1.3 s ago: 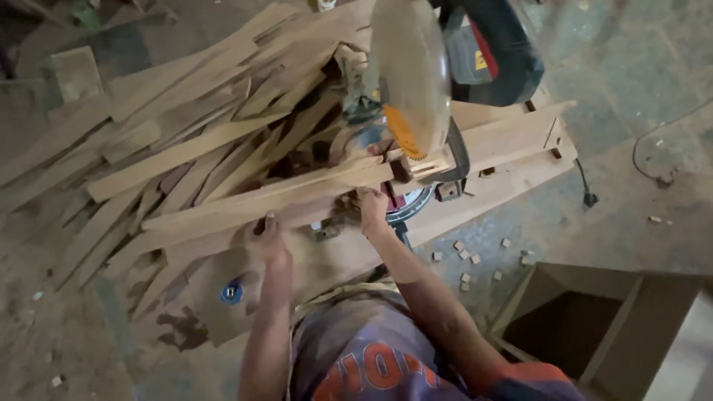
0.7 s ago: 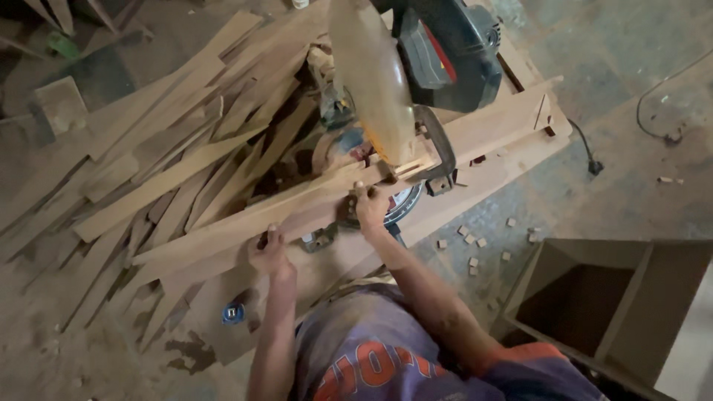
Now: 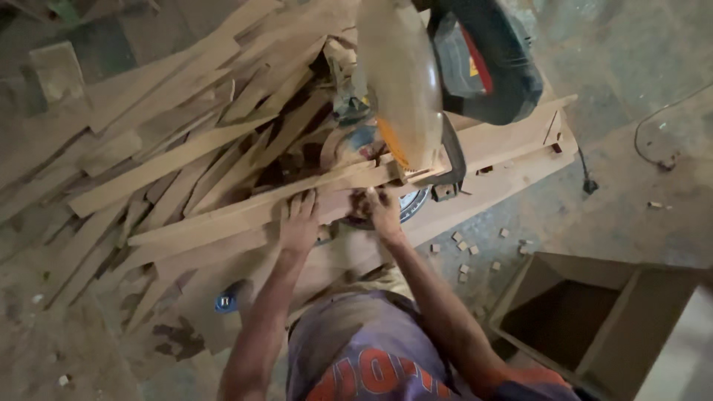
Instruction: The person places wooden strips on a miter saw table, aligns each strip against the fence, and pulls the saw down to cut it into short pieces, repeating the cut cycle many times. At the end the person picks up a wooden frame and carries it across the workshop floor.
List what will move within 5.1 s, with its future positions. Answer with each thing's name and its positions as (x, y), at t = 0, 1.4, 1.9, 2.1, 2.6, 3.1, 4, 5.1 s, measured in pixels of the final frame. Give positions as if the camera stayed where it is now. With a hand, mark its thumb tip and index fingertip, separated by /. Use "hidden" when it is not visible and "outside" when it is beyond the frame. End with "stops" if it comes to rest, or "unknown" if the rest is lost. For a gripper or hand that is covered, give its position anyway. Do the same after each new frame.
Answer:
miter saw head with blade guard and handle: (435, 76) (431, 154) (430, 165) (429, 164) (442, 121) (437, 76) stops
small cut wooden block: hidden hidden hidden hidden (411, 228) (411, 228) hidden (467, 248)
right hand: (369, 188)/(364, 195) (456, 192)/(463, 190) (451, 209)/(458, 205) (451, 207)/(459, 200) (470, 98)/(468, 106) (576, 66)/(554, 72) (374, 222)/(387, 179) (462, 251)/(474, 239)

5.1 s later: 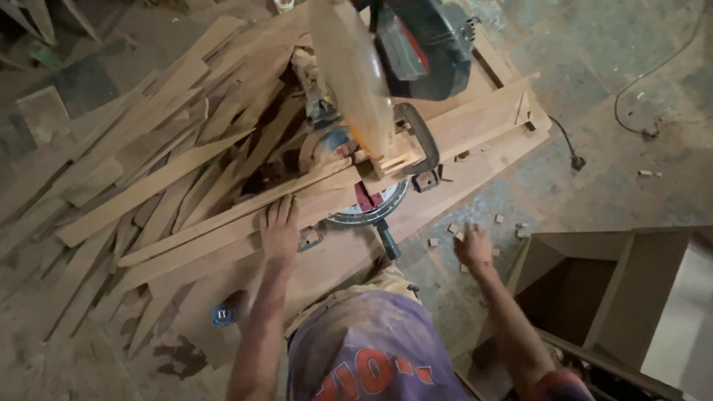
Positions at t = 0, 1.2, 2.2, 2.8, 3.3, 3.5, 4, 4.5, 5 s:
miter saw head with blade guard and handle: (381, 65) (381, 65) (381, 65) (381, 65) (381, 65) (384, 58) (399, 129) (403, 143) (411, 101)
long tapered wooden strip: (232, 232) (244, 225) (251, 223) stops
left hand: (292, 220)/(293, 200) (265, 224)/(244, 225) (305, 225)/(304, 202) (315, 216)/(312, 188) (313, 210)/(312, 184) (315, 208)/(313, 186) (318, 210)/(319, 190) (316, 213)/(315, 204) (320, 221)/(318, 191)
right hand: (454, 237)/(465, 224) (344, 170)/(339, 179) (320, 197)/(327, 183) (456, 215)/(456, 210) (437, 4)/outside (405, 14)/(412, 21) (431, 162)/(440, 162) (435, 188)/(439, 183) (449, 112)/(455, 120)

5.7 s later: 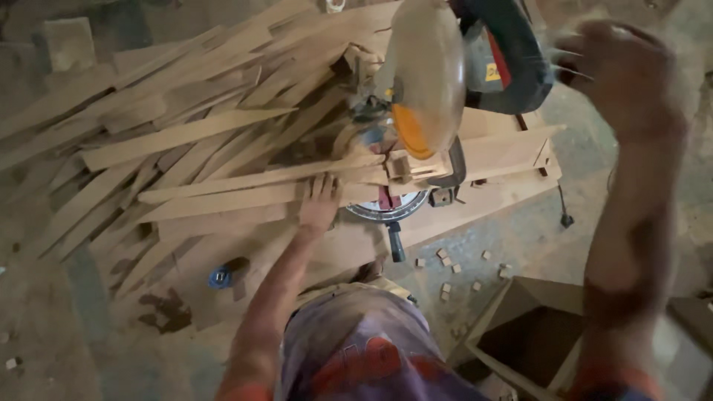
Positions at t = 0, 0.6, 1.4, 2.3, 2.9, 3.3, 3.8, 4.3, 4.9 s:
long tapered wooden strip: (263, 195) (265, 220) (229, 232) (214, 229) (243, 212) (268, 195) (271, 193) stops
shorter pointed wooden strip: hidden hidden hidden hidden hidden (402, 275) (328, 251) (304, 263) (310, 259)
left hand: (335, 194)/(337, 177) (291, 242)/(296, 218) (116, 280)/(108, 268) (113, 254)/(126, 222) (171, 236)/(169, 227) (216, 200)/(230, 207) (294, 247)/(290, 240) (294, 269)/(295, 255) (291, 221)/(283, 205)
right hand: (594, 61)/(584, 42) (444, 253)/(448, 246) (384, 187)/(386, 165) (411, 249)/(418, 227) (359, 250)/(354, 226) (413, 292)/(414, 279) (339, 280)/(347, 248) (607, 185)/(634, 156) (491, 33)/(490, 27)

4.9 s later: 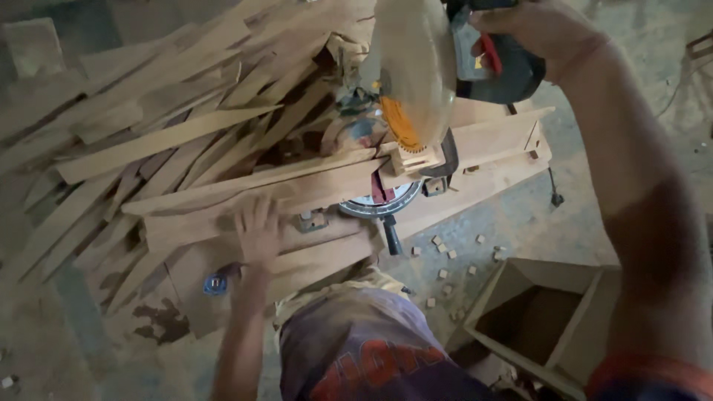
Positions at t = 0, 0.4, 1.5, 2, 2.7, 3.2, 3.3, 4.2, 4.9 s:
miter saw head with blade guard and handle: (450, 61) (448, 102) (450, 74) (451, 83) (448, 84) (448, 90) (449, 90) (447, 124) (437, 144)
long tapered wooden strip: (265, 197) (263, 196) (271, 205) (273, 212) (274, 201) (275, 201) (274, 202) (273, 197) (270, 192)
left hand: (284, 221)/(275, 205) (274, 202)/(265, 191) (258, 218)/(244, 201) (261, 225)/(252, 208) (270, 206)/(258, 189) (266, 214)/(258, 198) (265, 209)/(255, 194) (269, 203)/(260, 195) (268, 203)/(259, 196)
right hand: (476, 20)/(476, 14) (479, 111)/(478, 102) (480, 55)/(481, 54) (478, 72)/(479, 71) (474, 72)/(474, 68) (475, 85)/(474, 81) (476, 83)/(474, 81) (470, 157)/(477, 147) (453, 197)/(462, 189)

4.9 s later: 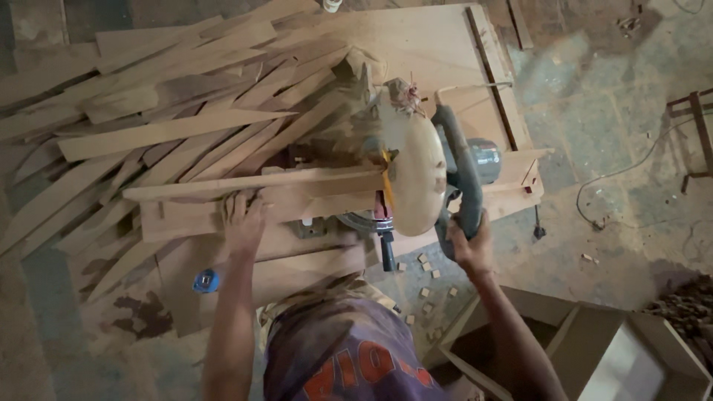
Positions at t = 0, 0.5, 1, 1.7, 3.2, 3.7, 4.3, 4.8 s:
miter saw head with blade guard and handle: (440, 169) (463, 130) (472, 102) (468, 105) stops
long tapered wooden strip: (273, 195) (275, 199) (282, 208) (282, 209) (287, 230) (290, 196) (288, 202) (296, 193)
left hand: (268, 206)/(260, 197) (268, 207)/(259, 189) (265, 219)/(267, 201) (259, 225)/(263, 206) (273, 237)/(274, 226) (284, 202)/(278, 187) (270, 196)/(265, 182) (278, 207)/(278, 195)
right hand: (452, 223)/(462, 216) (493, 144)/(498, 138) (500, 85)/(498, 79) (496, 94)/(494, 89) (497, 93)/(495, 93) (498, 91)/(496, 86) (499, 91)/(493, 87) (500, 90)/(495, 79)

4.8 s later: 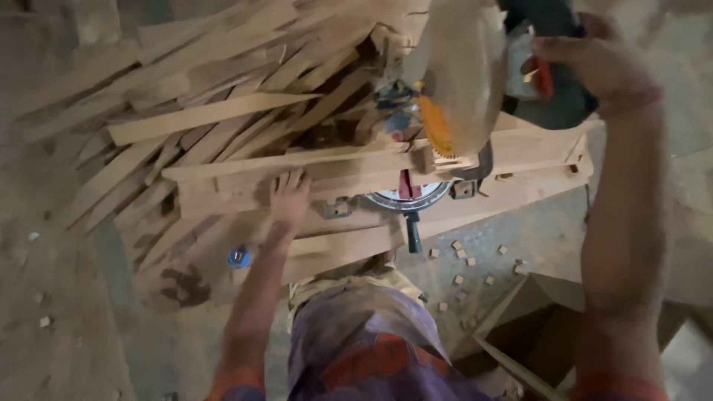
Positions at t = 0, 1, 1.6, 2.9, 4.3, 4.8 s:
miter saw head with blade guard and handle: (499, 67) (496, 77) (499, 71) (472, 142) (494, 59) (494, 59)
shorter pointed wooden strip: (332, 243) (309, 219) (328, 189) (336, 186) (330, 185) (330, 185)
left hand: (307, 188)/(307, 176) (312, 222)/(308, 211) (342, 183)/(334, 181) (333, 187)/(335, 175) (303, 186)/(303, 166) (293, 188)/(297, 169)
right hand: (539, 46)/(534, 34) (539, 51)/(537, 23) (538, 47)/(534, 46) (490, 194)/(499, 184) (680, 58)/(662, 56) (460, 218)/(463, 213)

